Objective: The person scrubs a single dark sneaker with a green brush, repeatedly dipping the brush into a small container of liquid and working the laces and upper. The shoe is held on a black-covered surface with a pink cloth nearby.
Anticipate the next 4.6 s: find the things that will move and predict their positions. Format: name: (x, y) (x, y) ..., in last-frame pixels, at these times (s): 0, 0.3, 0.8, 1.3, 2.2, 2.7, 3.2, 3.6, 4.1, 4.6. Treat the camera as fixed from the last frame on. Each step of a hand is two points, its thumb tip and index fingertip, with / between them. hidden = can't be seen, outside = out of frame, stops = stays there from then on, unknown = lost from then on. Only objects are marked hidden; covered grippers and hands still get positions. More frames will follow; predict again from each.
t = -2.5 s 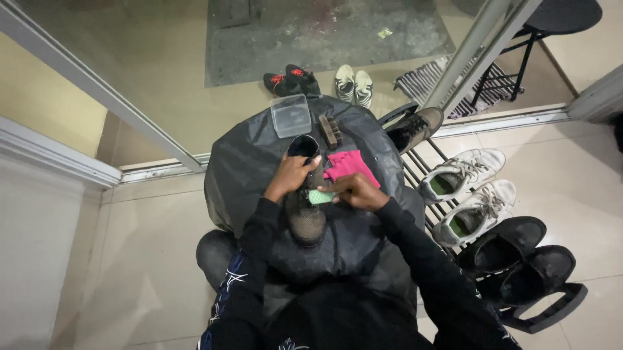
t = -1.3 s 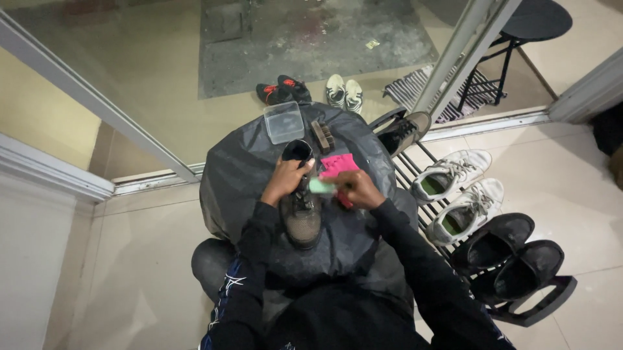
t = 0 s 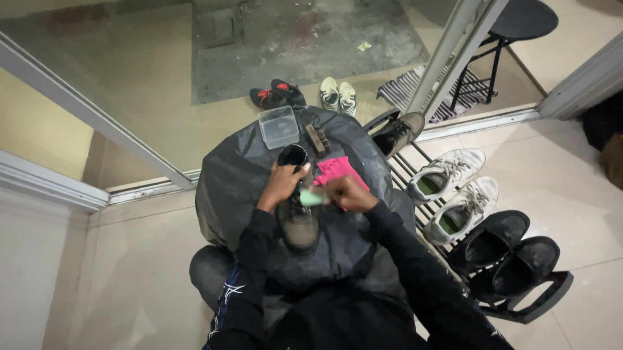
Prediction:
green brush: (315, 196) (318, 200) (315, 185) (323, 179) (278, 125) (284, 120) (322, 222) (317, 218) (307, 222) (292, 237)
right hand: (329, 199)/(313, 198) (335, 202)/(326, 206) (328, 191)/(314, 185) (333, 182)/(319, 173) (285, 122)/(285, 123) (293, 124)/(286, 115) (327, 230)/(320, 216) (323, 225)/(318, 211) (323, 230)/(314, 222) (311, 254)/(303, 241)

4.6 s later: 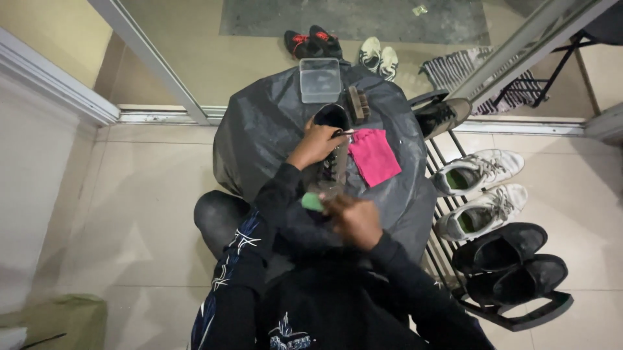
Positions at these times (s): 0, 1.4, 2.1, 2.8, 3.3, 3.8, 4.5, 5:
green brush: (316, 203) (320, 202) (317, 186) (340, 203) (354, 209) (351, 217) (350, 184) (354, 186)
right hand: (332, 225)/(328, 210) (338, 224)/(326, 202) (331, 209)/(322, 183) (355, 210)/(347, 202) (360, 222)/(359, 210) (354, 231)/(353, 220) (353, 196)/(353, 188) (357, 202)/(357, 193)

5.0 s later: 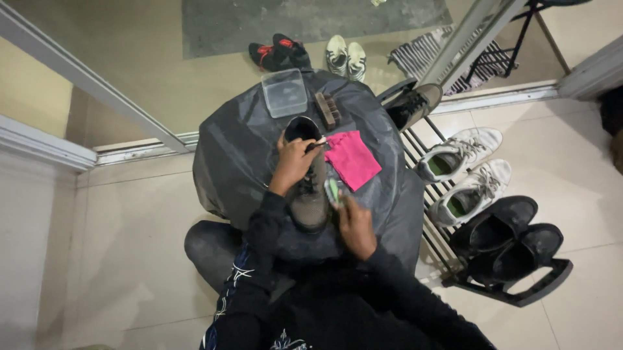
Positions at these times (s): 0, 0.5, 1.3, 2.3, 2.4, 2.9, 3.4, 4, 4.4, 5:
green brush: (334, 193) (296, 88) (303, 87) (341, 195) (338, 216) (340, 214) (345, 202) (340, 217) (341, 204) (338, 212)
right hand: (340, 209)/(339, 200) (306, 91)/(304, 87) (321, 107)/(305, 75) (346, 203)/(343, 196) (342, 223)/(339, 212) (341, 219)/(341, 210) (350, 208)/(348, 200) (342, 222)/(341, 211) (348, 211)/(344, 200) (340, 219)/(340, 205)

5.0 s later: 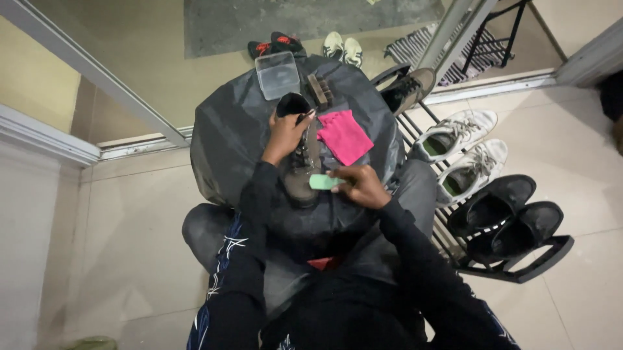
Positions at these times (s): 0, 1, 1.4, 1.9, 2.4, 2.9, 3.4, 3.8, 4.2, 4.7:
dark brown sneaker: (299, 153) (298, 153) (296, 151) (297, 151) (296, 150) (289, 143) stops
green brush: (327, 182) (322, 180) (323, 177) (323, 172) (326, 172) (297, 65) (269, 58) (272, 56) (275, 55) (280, 53)
left hand: (312, 114)/(309, 127) (311, 117)/(307, 130) (313, 116)/(309, 125) (311, 119)/(307, 123) (309, 118)/(305, 119) (306, 125)/(299, 127) (290, 118)/(296, 120) (290, 118)/(292, 124) (290, 119)/(291, 124) (294, 135)/(293, 122)
right hand: (329, 188)/(329, 175) (329, 184)/(324, 173) (333, 180)/(326, 170) (326, 179)/(326, 168) (328, 177)/(328, 165) (310, 71)/(304, 57) (275, 54)/(280, 58) (276, 51)/(283, 64) (278, 64)/(284, 76) (288, 49)/(289, 57)

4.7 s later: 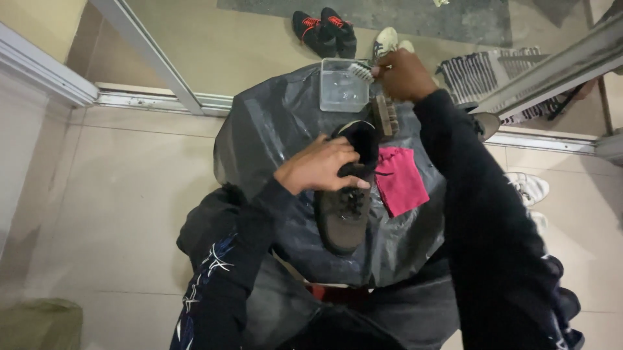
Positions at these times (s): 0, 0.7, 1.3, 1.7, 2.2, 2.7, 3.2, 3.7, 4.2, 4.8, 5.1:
dark brown sneaker: (347, 191) (352, 197) (348, 168) (349, 134) (367, 126) (374, 120) (377, 116) (373, 113) (370, 110) (365, 107) (380, 115)
green brush: (364, 71) (368, 87) (438, 142) (413, 153) (377, 169) (403, 144) (360, 193) (386, 163) (377, 184) (374, 196) (411, 155)
left hand: (364, 188)/(359, 162) (379, 182)/(356, 173) (335, 119)/(316, 139) (331, 118)/(307, 128) (340, 136)/(329, 138) (354, 130)/(348, 135) (355, 130)/(345, 137) (350, 130)/(342, 135) (345, 131)/(335, 141) (341, 128)/(333, 140) (347, 139)/(340, 146)
right hand: (376, 70)/(374, 79) (380, 92)/(378, 83) (433, 157)/(446, 129) (419, 170)/(421, 152) (393, 178)/(385, 170) (419, 159)/(408, 150) (375, 198)/(366, 194) (402, 172)/(395, 164) (398, 190)/(384, 182) (395, 198)/(381, 195) (428, 168)/(420, 159)

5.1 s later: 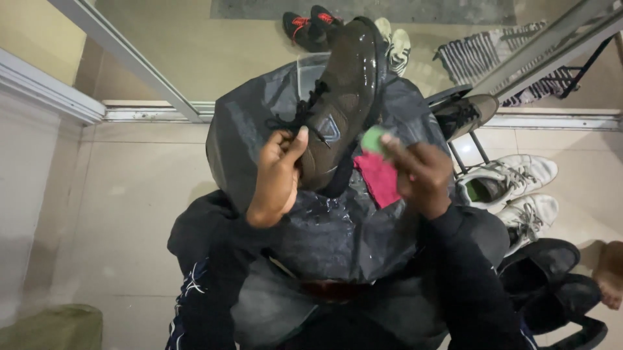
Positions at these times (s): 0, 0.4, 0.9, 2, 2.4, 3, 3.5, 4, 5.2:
dark brown sneaker: (338, 104) (334, 108) (311, 129) (343, 190) (338, 181) (328, 201) (331, 210) (329, 211) (327, 215)
green brush: (378, 142) (392, 119) (351, 155) (383, 168) (373, 169) (365, 182) (359, 205) (362, 192) (363, 186)
left hand: (306, 132)/(303, 140) (294, 131)/(288, 139) (281, 117)/(271, 140) (339, 154)/(315, 168) (334, 162)/(322, 165) (330, 146)/(313, 176) (342, 157)/(322, 181) (337, 156)/(316, 183) (337, 158)/(312, 188)
right hand: (397, 154)/(386, 145) (416, 136)/(401, 124) (371, 161)/(357, 156) (394, 178)/(380, 155) (378, 177)/(367, 153) (364, 193)/(368, 175) (357, 207)/(368, 196) (362, 198)/(371, 186) (367, 197)/(372, 180)

